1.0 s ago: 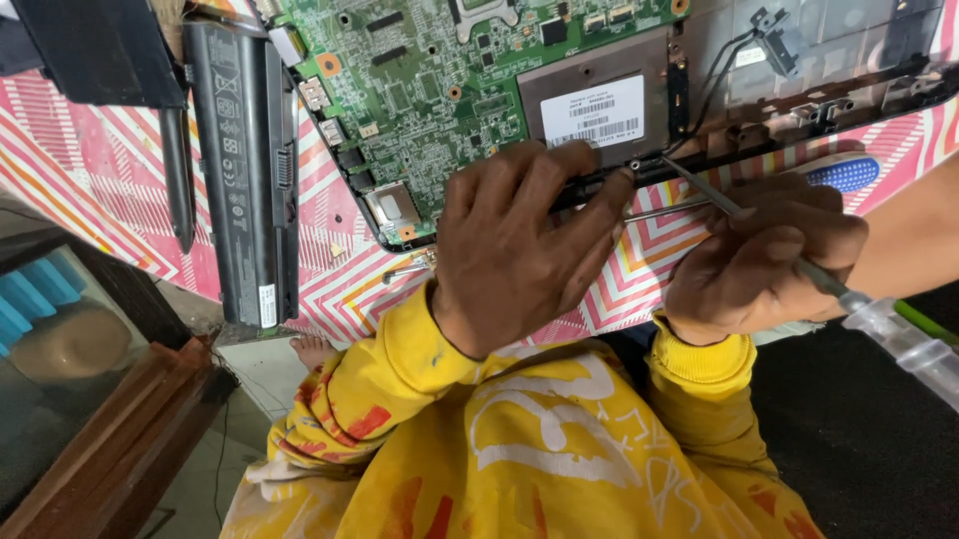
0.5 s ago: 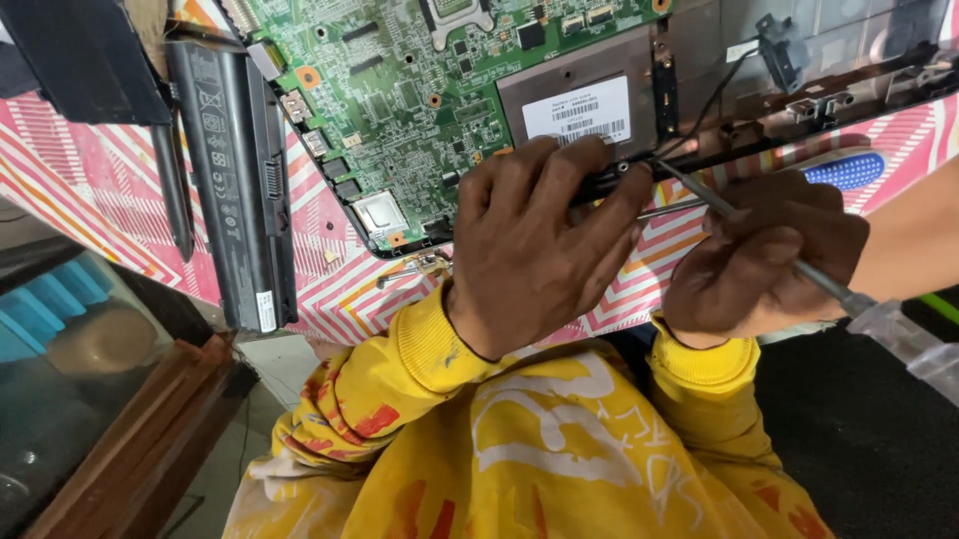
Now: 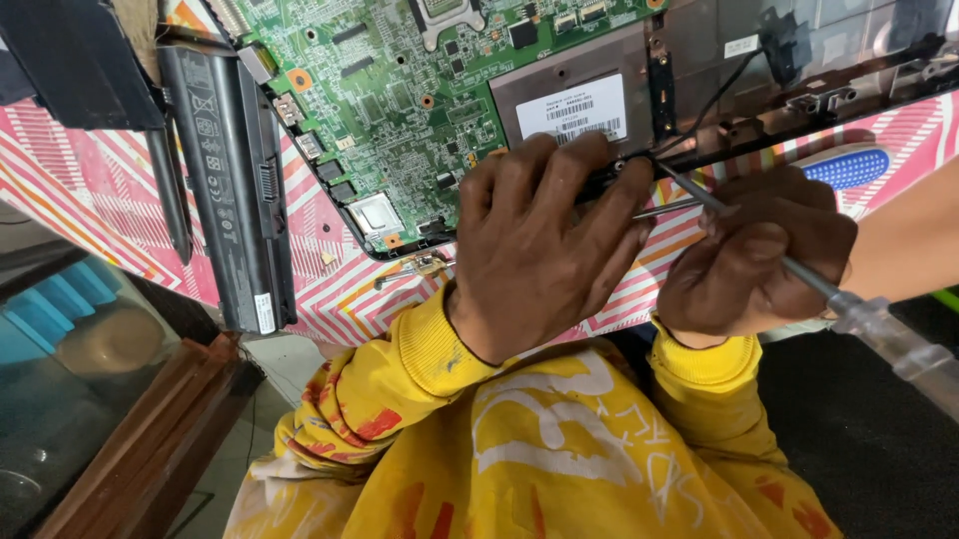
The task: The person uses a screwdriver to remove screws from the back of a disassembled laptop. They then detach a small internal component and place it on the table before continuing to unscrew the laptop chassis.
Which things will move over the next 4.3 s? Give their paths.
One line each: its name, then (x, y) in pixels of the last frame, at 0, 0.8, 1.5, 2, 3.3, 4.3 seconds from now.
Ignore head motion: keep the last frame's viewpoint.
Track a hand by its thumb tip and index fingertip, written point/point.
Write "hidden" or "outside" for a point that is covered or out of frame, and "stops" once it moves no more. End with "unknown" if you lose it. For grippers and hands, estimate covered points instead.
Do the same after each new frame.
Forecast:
clear-handled screwdriver: (832, 295) (839, 291) (861, 295) (874, 290) (832, 284) (842, 283)
small black component with cable: (778, 48) (779, 55) (776, 57) (776, 42) (715, 17) (715, 17)
left hand: (651, 207)/(640, 163) (644, 216)/(638, 168) (663, 192)/(662, 155) (674, 204)/(662, 153) (688, 205)/(677, 147) (684, 207)/(656, 163)
right hand: (764, 234)/(715, 228) (780, 222)/(748, 222) (827, 220)/(794, 220) (818, 213)/(788, 223) (776, 209)/(730, 198) (793, 209)/(752, 190)

